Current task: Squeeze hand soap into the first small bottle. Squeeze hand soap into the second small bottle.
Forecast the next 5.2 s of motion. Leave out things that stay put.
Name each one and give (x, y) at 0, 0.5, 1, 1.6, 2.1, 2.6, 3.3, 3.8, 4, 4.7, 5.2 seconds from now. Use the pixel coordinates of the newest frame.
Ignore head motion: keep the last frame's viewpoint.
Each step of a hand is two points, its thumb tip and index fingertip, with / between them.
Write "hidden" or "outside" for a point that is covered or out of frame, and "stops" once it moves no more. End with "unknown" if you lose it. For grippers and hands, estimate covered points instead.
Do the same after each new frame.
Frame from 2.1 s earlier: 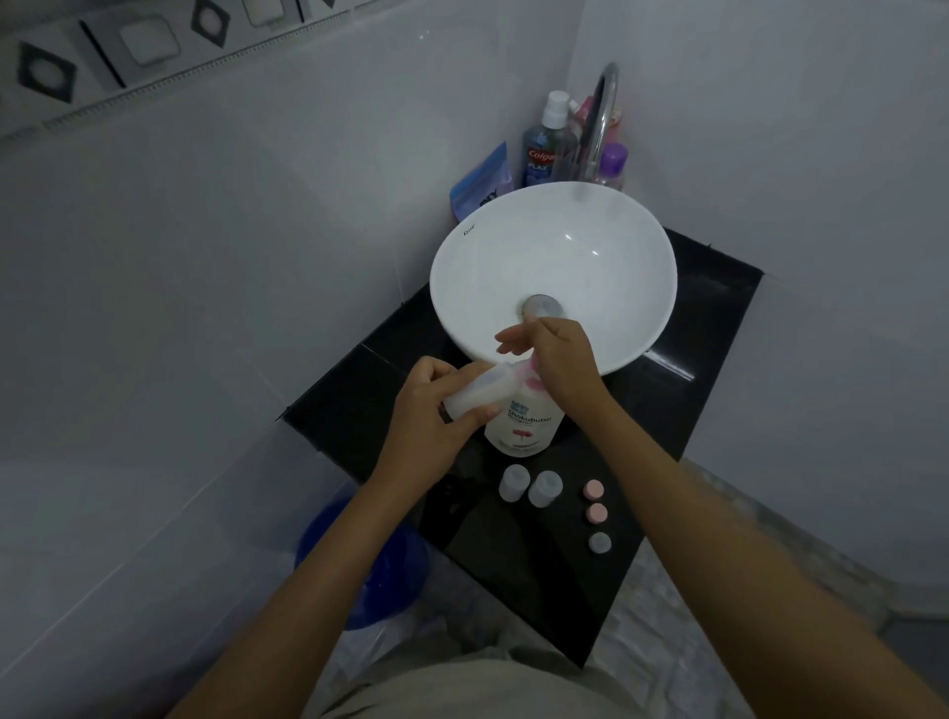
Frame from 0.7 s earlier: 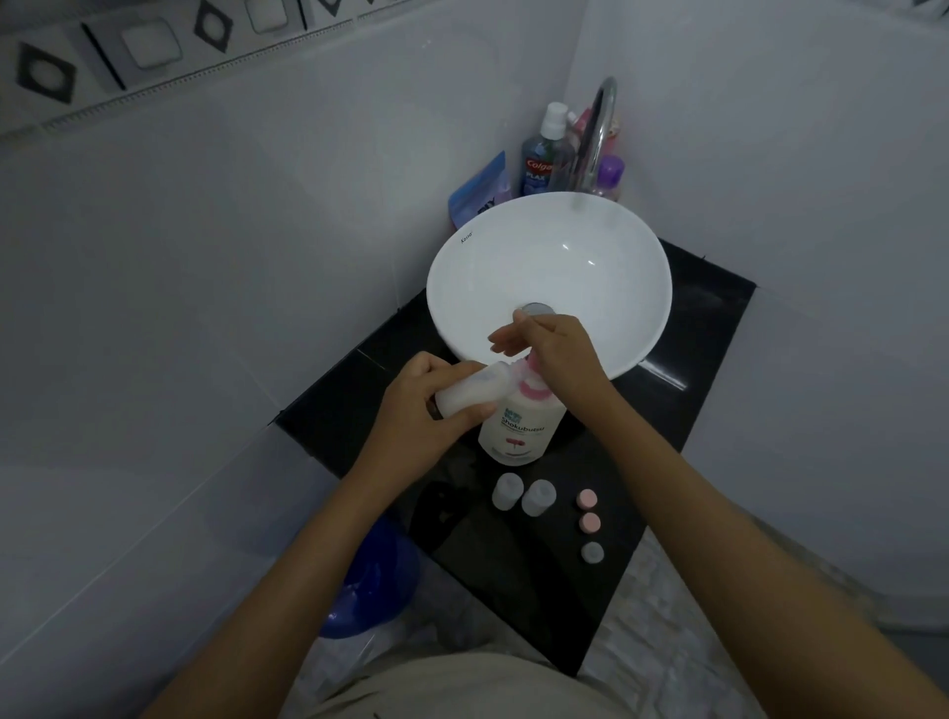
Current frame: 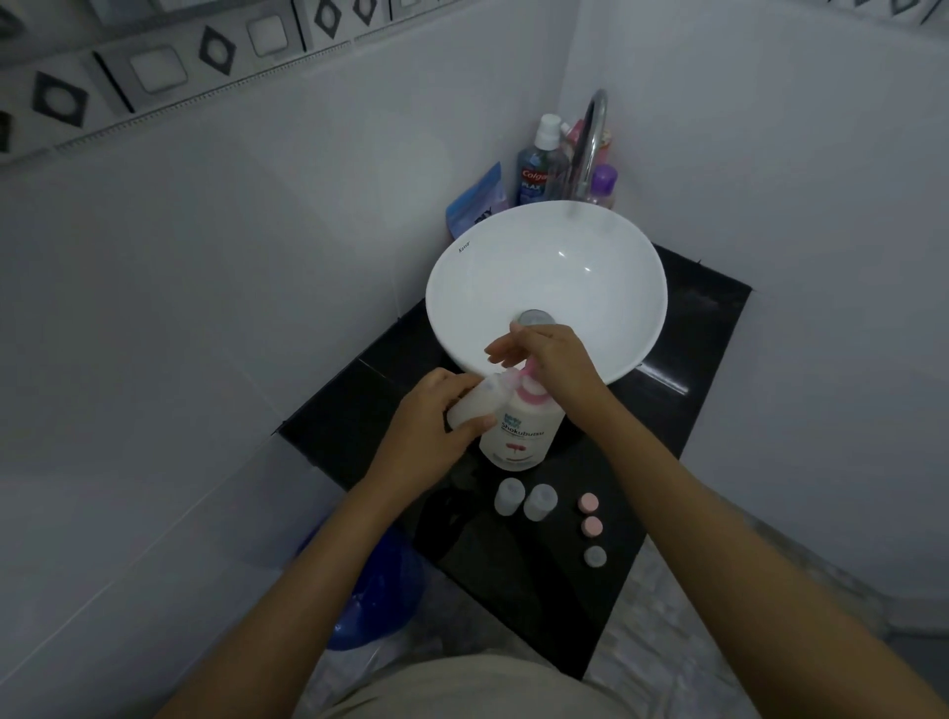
small translucent bottle: (479, 400) (473, 395) (472, 478) (474, 495) stops
small translucent bottle: (509, 497) (509, 497) (509, 497) (509, 497) (510, 495) (487, 431) (478, 401) (480, 395) stops
left hand: (494, 415)/(490, 375) (483, 412)/(477, 378) (483, 493)/(478, 466) (494, 521)/(477, 462) (517, 496)/(511, 467) (500, 441)/(485, 408) (500, 401)/(487, 359) (504, 398)/(497, 367) stops
right hand: (516, 327)/(492, 349) (519, 324)/(495, 347) (517, 325)/(494, 349) (517, 324)/(493, 349) (515, 325)/(492, 350) (517, 308)/(502, 326) (525, 314)/(497, 347) (516, 321)/(492, 354) (525, 320)/(496, 348) (524, 329)/(492, 360) (524, 330)/(493, 361)

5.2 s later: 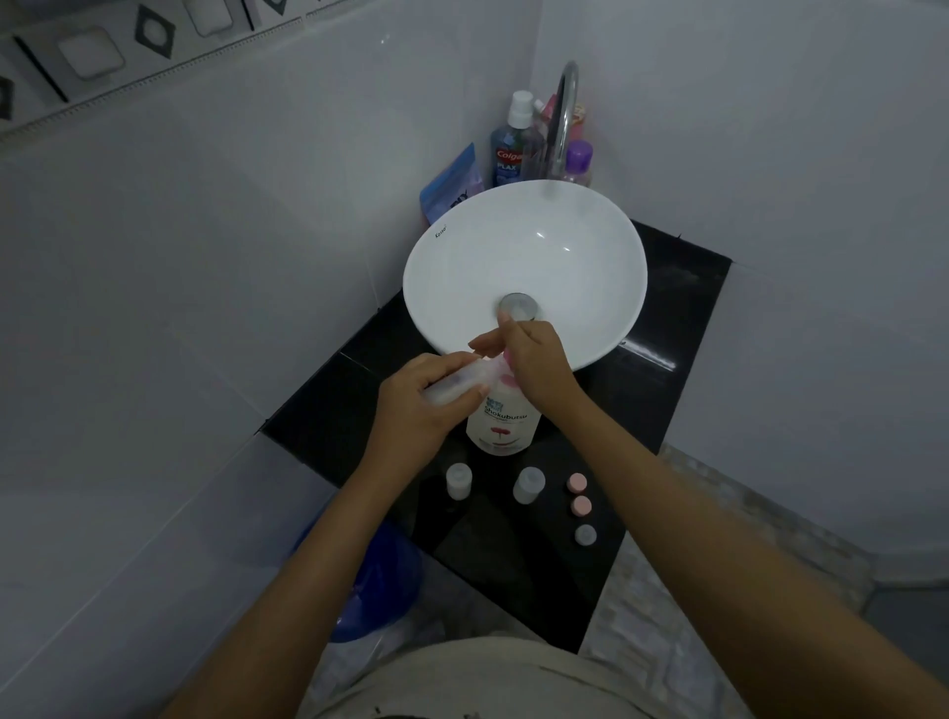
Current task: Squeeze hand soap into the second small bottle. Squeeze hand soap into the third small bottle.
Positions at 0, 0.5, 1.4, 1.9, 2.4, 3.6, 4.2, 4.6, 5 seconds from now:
small translucent bottle: (460, 381) (462, 382) (457, 374) (459, 371) (464, 382) (489, 463) (497, 485) stops
left hand: (482, 384)/(476, 351) (483, 384)/(479, 351) (481, 374)/(478, 344) (481, 374)/(478, 342) (482, 390)/(474, 354) (501, 474)/(494, 438) (508, 492)/(500, 464) (518, 509)/(509, 460) (538, 489)/(528, 453)

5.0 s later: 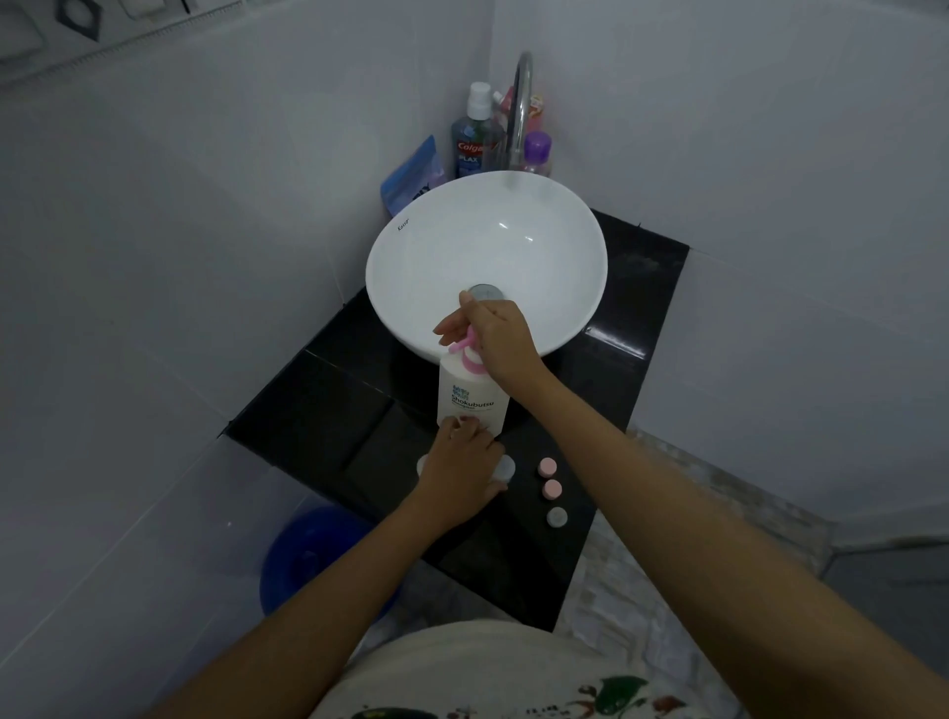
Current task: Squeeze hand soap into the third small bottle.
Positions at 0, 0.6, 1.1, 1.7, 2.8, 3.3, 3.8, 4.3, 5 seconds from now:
small translucent bottle: (504, 470) (421, 395) (418, 374) (413, 370) (415, 372) (420, 373) stops
left hand: (509, 474)/(498, 440) (443, 405)/(430, 380) (447, 381)/(433, 336) (443, 378)/(433, 340) (446, 381)/(432, 342) (449, 381)/(437, 344) (452, 378)/(443, 344) stops

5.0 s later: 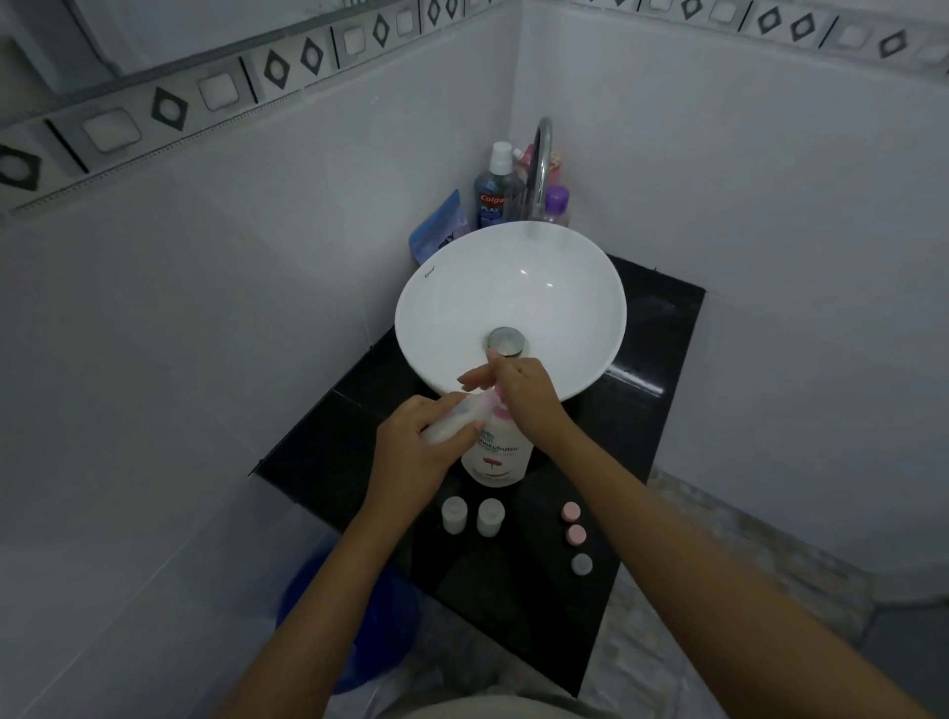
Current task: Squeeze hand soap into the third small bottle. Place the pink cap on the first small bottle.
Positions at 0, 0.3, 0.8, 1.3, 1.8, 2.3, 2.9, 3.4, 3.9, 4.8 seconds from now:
small translucent bottle: (458, 418) (457, 409) (458, 417) (460, 418) (429, 420) (440, 478) (453, 517) (471, 522) (498, 534) (505, 540)
pink cap: (571, 511) (571, 511) (571, 511) (571, 511) (571, 511) (571, 511) (567, 509) (537, 496) (550, 521) (561, 532)
left hand: (480, 420)/(471, 392) (478, 411)/(468, 382) (480, 422)/(470, 389) (480, 426)/(462, 387) (446, 421)/(433, 379) (450, 469)/(443, 442) (459, 510)/(458, 483) (474, 513)/(474, 488) (504, 522)/(506, 497) (512, 526)/(515, 498)
right hand: (491, 352)/(462, 381) (488, 341)/(462, 368) (489, 351)/(464, 382) (489, 331)/(469, 347) (486, 326)/(480, 336) (563, 363)/(549, 368) (559, 507)/(575, 505) (538, 498)/(531, 478) (549, 507)/(546, 508) (556, 505)/(552, 503)

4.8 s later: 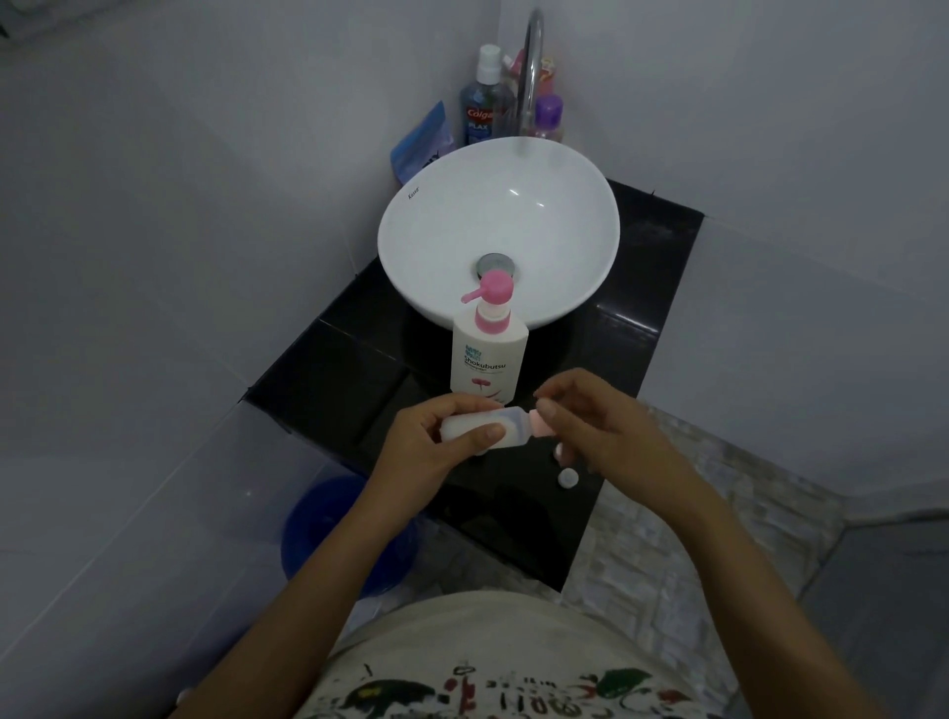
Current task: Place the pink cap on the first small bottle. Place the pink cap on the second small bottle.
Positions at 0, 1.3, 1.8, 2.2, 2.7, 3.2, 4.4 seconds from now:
small translucent bottle: (477, 436) (477, 436) (477, 436) (477, 436) (480, 431) (464, 403) (480, 426)
small translucent bottle: (485, 428) (486, 421) (506, 419) (521, 432) stops
pink cap: (541, 422) (537, 420) (551, 407) (529, 418) (519, 418) (521, 416) hidden
pink cap: (560, 452) (560, 452) (560, 452) (561, 452) (562, 451) (563, 451) (538, 412)
left hand: (497, 429)/(500, 404) (495, 427)/(501, 407) (497, 440)/(487, 388) (487, 437)/(480, 391) (487, 437)/(480, 414) (466, 418)/(461, 384) (496, 418)/(505, 398)
right hand: (539, 404)/(535, 405) (536, 427)/(528, 410) (550, 408)/(543, 385) (529, 415)/(523, 396) (516, 429)/(512, 385) (560, 448)/(577, 446) (541, 402)/(535, 415)

